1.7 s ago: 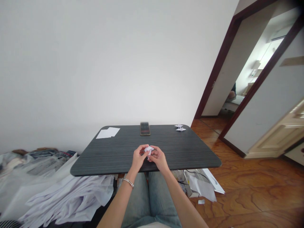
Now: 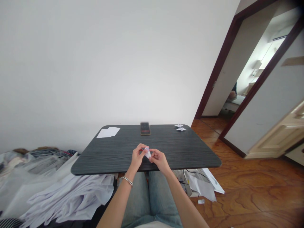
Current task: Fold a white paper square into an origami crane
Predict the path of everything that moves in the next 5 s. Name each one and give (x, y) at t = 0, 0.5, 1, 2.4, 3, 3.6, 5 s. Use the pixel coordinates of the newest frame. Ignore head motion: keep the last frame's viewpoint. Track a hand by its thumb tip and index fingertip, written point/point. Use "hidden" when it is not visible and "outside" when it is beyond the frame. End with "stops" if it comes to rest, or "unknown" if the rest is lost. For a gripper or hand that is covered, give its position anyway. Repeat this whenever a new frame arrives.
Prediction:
right hand: (149, 158)/(148, 151) (149, 158)/(149, 151) (149, 157)/(149, 152) (150, 157)/(150, 151) (149, 159)/(149, 152) (148, 156)/(150, 155) (153, 150)/(152, 149)

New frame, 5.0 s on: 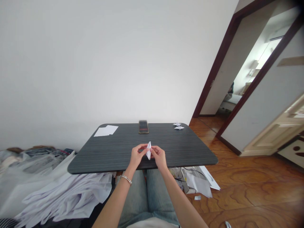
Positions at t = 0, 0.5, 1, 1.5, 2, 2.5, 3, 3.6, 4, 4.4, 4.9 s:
right hand: (150, 149)/(149, 148) (150, 149)/(149, 148) (150, 150)/(149, 148) (150, 150)/(149, 149) (149, 151)/(148, 149) (150, 152)/(148, 150) (150, 152)/(148, 149) (149, 152)/(148, 151) (148, 153)/(147, 153) stops

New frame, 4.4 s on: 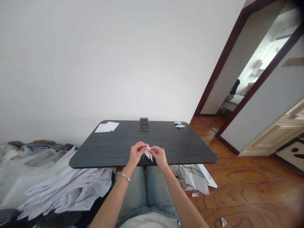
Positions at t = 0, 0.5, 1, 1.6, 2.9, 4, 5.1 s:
partly folded white origami paper: (148, 153) (148, 152) (148, 152) (148, 153) (150, 153) (152, 159) (155, 154)
left hand: (148, 148)/(148, 147) (149, 147)/(148, 148) (146, 143)/(148, 146) (149, 146)/(149, 149) (151, 145)/(150, 147) (152, 149)/(153, 153) (156, 151)/(153, 149)
right hand: (148, 150)/(148, 150) (149, 150)/(147, 150) (149, 149)/(148, 150) (149, 150)/(147, 150) (151, 149)/(149, 150) (152, 155)/(150, 157) (157, 149)/(155, 149)

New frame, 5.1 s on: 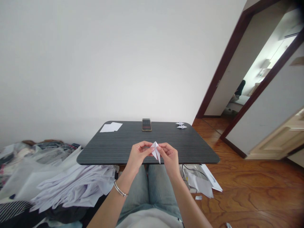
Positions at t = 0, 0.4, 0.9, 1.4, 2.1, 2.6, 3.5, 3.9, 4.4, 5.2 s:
partly folded white origami paper: (156, 151) (157, 154) (158, 154) (157, 156) (155, 153) (151, 142) stops
left hand: (156, 148)/(154, 147) (159, 151)/(156, 149) (158, 151)/(157, 148) (158, 153)/(156, 149) (152, 149)/(155, 147) (149, 147)/(155, 148) (150, 151)/(154, 152) stops
right hand: (158, 146)/(156, 147) (157, 147)/(157, 151) (158, 148)/(158, 151) (159, 148)/(158, 151) (158, 151)/(158, 150) (162, 148)/(160, 154) (159, 151)/(160, 160) (157, 155)/(159, 160) (158, 157)/(158, 158) (162, 150)/(156, 158)

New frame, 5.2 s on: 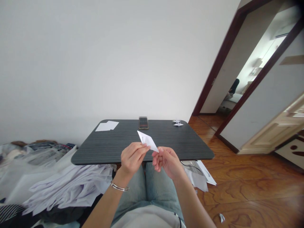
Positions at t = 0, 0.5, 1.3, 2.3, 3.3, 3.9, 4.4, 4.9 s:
partly folded white origami paper: (148, 141) (150, 140) (146, 142) (143, 143) (143, 143) (144, 144) (145, 144) (149, 149)
left hand: (146, 149)/(151, 149) (145, 147)/(150, 148) (149, 144)/(143, 132) (148, 144)/(141, 133) (150, 146)/(142, 135) (151, 148)/(144, 136) (151, 147)/(142, 133) (152, 150)/(151, 142)
right hand: (158, 148)/(152, 157) (152, 149)/(152, 154) (149, 149)/(150, 156) (150, 150)/(152, 153) (153, 148)/(154, 152) (153, 148)/(153, 153) (155, 148)/(154, 148) (153, 146)/(154, 149)

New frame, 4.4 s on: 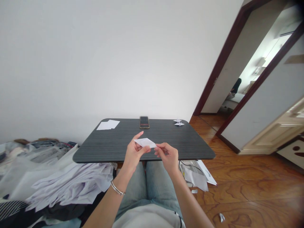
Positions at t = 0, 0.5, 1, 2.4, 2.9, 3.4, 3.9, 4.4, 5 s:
partly folded white origami paper: (145, 143) (149, 148) (147, 148) (143, 145) (146, 145) (147, 148) (149, 150) stops
left hand: (151, 146)/(143, 132) (153, 149)/(151, 141) (150, 145)/(149, 150) (148, 142)/(146, 146) (152, 150)/(149, 145) (147, 149)/(146, 141) (149, 149)/(148, 140) (150, 153)/(150, 151) (150, 148)/(147, 150)
right hand: (156, 147)/(155, 147) (154, 145)/(154, 148) (151, 147)/(153, 152) (152, 152)/(151, 154) (154, 151)/(154, 156) (156, 148)/(153, 143) (153, 153)/(151, 150) (153, 152)/(153, 151) (153, 148)/(156, 151)

